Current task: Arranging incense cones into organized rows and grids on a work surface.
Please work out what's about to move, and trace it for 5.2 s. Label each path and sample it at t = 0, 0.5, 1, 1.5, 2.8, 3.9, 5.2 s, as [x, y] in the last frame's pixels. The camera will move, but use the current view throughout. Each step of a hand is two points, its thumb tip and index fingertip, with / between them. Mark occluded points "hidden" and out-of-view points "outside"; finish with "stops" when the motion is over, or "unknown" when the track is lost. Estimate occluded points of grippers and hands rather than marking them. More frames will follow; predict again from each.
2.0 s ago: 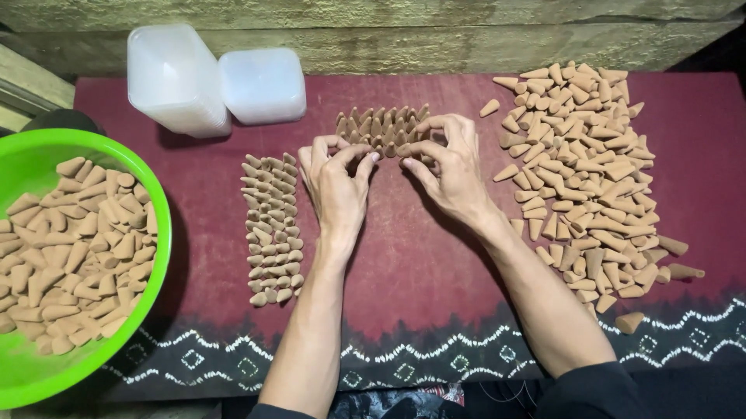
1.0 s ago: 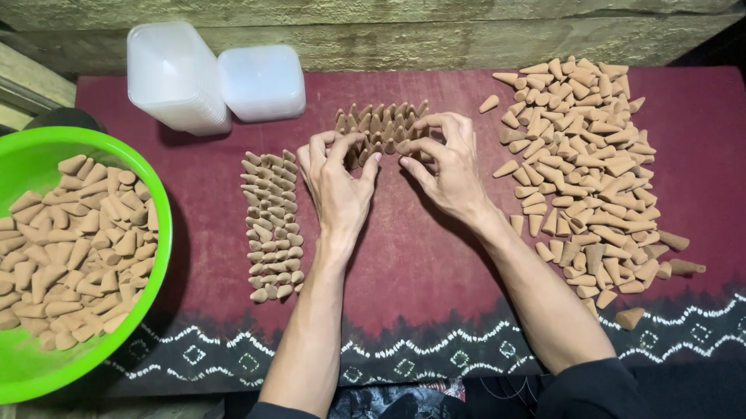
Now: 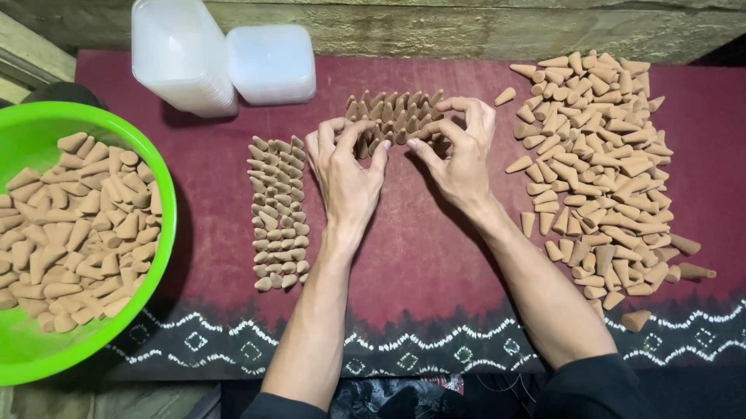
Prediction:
tan incense cone: [418, 135] [417, 138] [418, 136] [422, 135] [423, 138] [427, 146] [429, 148]
left hand: [385, 147]/[372, 130] [385, 151]/[371, 132] [386, 152]/[372, 133] [386, 152]/[372, 132] [386, 160]/[367, 125] [385, 156]/[365, 122] [379, 160]/[350, 114]
right hand: [409, 140]/[423, 138] [408, 145]/[420, 134] [411, 144]/[421, 137] [412, 145]/[425, 141] [412, 148]/[424, 141] [409, 153]/[422, 136] [417, 156]/[436, 108]

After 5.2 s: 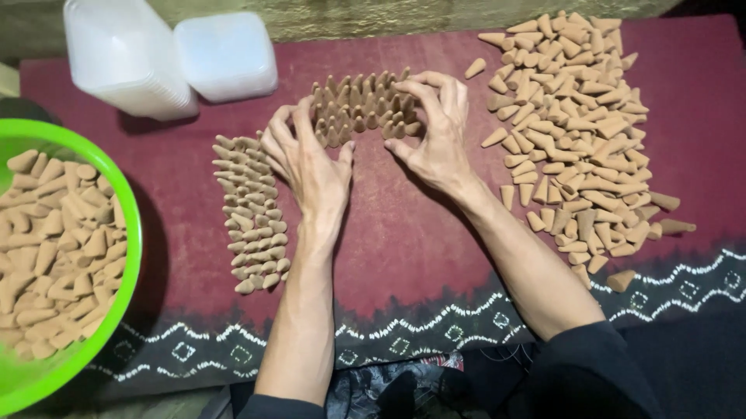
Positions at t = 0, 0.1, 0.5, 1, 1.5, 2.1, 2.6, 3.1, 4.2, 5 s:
tan incense cone: hidden hidden hidden hidden hidden [591, 145] [529, 212] [443, 212] [364, 155] [354, 124]
tan incense cone: hidden hidden hidden hidden hidden hidden hidden [632, 161] [527, 103] [380, 119]
left hand: [348, 147]/[310, 102] [352, 148]/[313, 101] [391, 145]/[364, 103] [513, 185]/[536, 157] [592, 133]/[601, 122] [605, 156]/[608, 149] [543, 225]/[546, 213] [453, 226]/[453, 210] [365, 161]/[369, 148] [362, 139]/[357, 133]
right hand: [382, 140]/[397, 87] [390, 132]/[403, 85] [513, 114]/[542, 74] [643, 153]/[675, 141] [670, 166]/[678, 157] [653, 166]/[655, 144] [651, 162]/[640, 154] [641, 164]/[640, 157] [550, 112]/[551, 90] [382, 141]/[377, 116]

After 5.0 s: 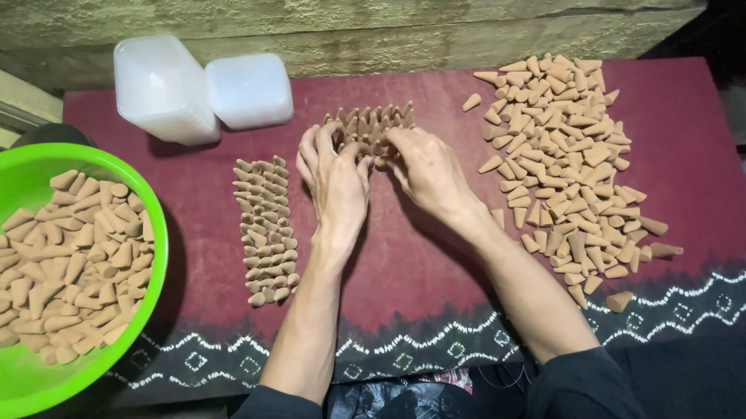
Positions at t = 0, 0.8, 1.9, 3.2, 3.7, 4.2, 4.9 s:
tan incense cone: [362, 150] [364, 151] [372, 163] stops
tan incense cone: [386, 145] [381, 145] [384, 160] stops
tan incense cone: hidden hidden hidden hidden [591, 304] [552, 260] [340, 182]
tan incense cone: hidden hidden hidden [618, 318] [634, 308] [640, 303] [432, 172]
left hand: [370, 163]/[365, 158] [373, 165]/[368, 156] [485, 210]/[487, 188] [598, 312]/[600, 306] [590, 307]/[598, 303] [562, 275]/[565, 263] [348, 186]/[342, 181]
right hand: [388, 165]/[384, 143] [385, 163]/[383, 148] [535, 214]/[550, 211] [615, 318]/[631, 311] [642, 312]/[647, 306] [641, 304]/[652, 300] [431, 183]/[434, 170]

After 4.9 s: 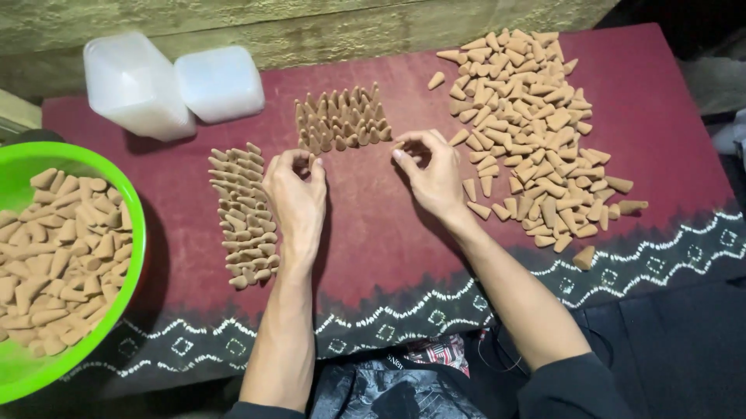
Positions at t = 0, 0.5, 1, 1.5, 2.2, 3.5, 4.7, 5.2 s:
short wide brown incense cone: [584, 257] [584, 257] [584, 257] [584, 257] [584, 257] [596, 237] hidden hidden
left hand: [316, 163]/[310, 159] [310, 159]/[303, 153] [310, 159]/[302, 150] [315, 162]/[301, 150] [325, 157]/[306, 142] [541, 244]/[565, 217] [538, 233]/[545, 187] [553, 237]/[567, 234]
right hand: [396, 154]/[397, 141] [388, 141]/[401, 126] [389, 144]/[401, 126] [385, 149]/[401, 124] [396, 143]/[413, 116] [600, 238]/[615, 228] [564, 235]/[568, 238] [552, 244]/[558, 247]

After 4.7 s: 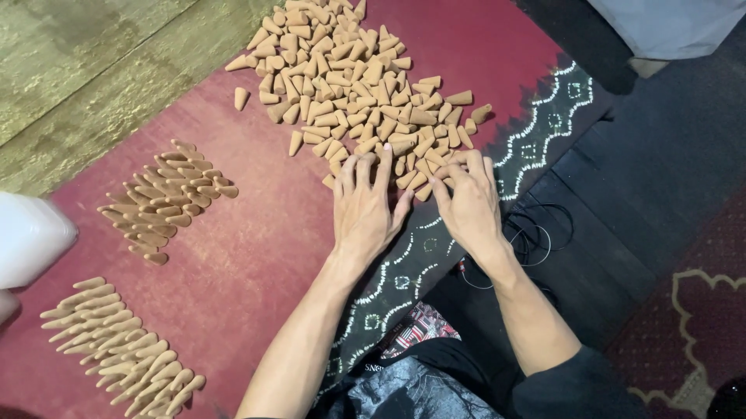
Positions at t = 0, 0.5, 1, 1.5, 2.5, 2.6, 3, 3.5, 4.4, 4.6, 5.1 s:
tan incense cone: hidden hidden [371, 175] [367, 173] [365, 182] [366, 180] [368, 181] [371, 181] [214, 238] [199, 246] [198, 242]
tan incense cone: hidden hidden hidden hidden hidden hidden hidden [413, 158] [251, 206] [207, 226] [194, 223]
left hand: [409, 192]/[388, 148] [415, 195]/[425, 185] [385, 177]/[380, 164] [376, 174]/[373, 162] [373, 184]/[371, 172] [374, 184]/[372, 172] [376, 184]/[374, 172] [378, 183]/[377, 169] [225, 240]/[205, 229] [178, 277]/[170, 268] [223, 263]/[205, 248]
right hand: [433, 179]/[439, 179] [421, 200]/[429, 199] [411, 176]/[419, 172] [406, 172]/[414, 176] [398, 170]/[408, 170] [399, 170]/[410, 169] [404, 168]/[414, 161] [410, 157]/[410, 149] [254, 206]/[242, 192] [211, 220]/[198, 217] [199, 217]/[187, 216]

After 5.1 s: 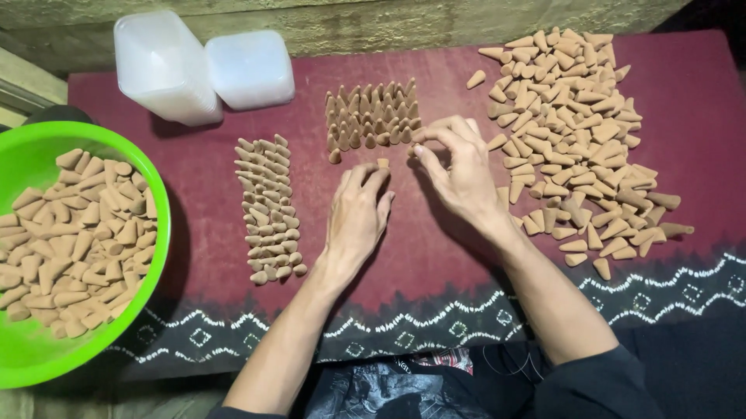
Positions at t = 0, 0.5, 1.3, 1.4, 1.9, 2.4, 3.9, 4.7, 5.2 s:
tan incense cone: [382, 165] [383, 163] [381, 163] [382, 164] [365, 165] [344, 157] stops
left hand: [390, 195]/[388, 174] [388, 180]/[386, 173] [372, 171]/[377, 164] [374, 170]/[378, 162] [359, 165]/[354, 153] [354, 194]/[346, 185] [365, 198]/[352, 187] [467, 227]/[459, 205] [523, 145]/[525, 150]
right hand: [419, 150]/[415, 143] [410, 145]/[408, 138] [412, 152]/[413, 134] [410, 152]/[411, 135] [364, 172]/[357, 154] [343, 157]/[338, 150] [382, 168]/[384, 155] [564, 208]/[591, 196] [556, 207]/[580, 198]

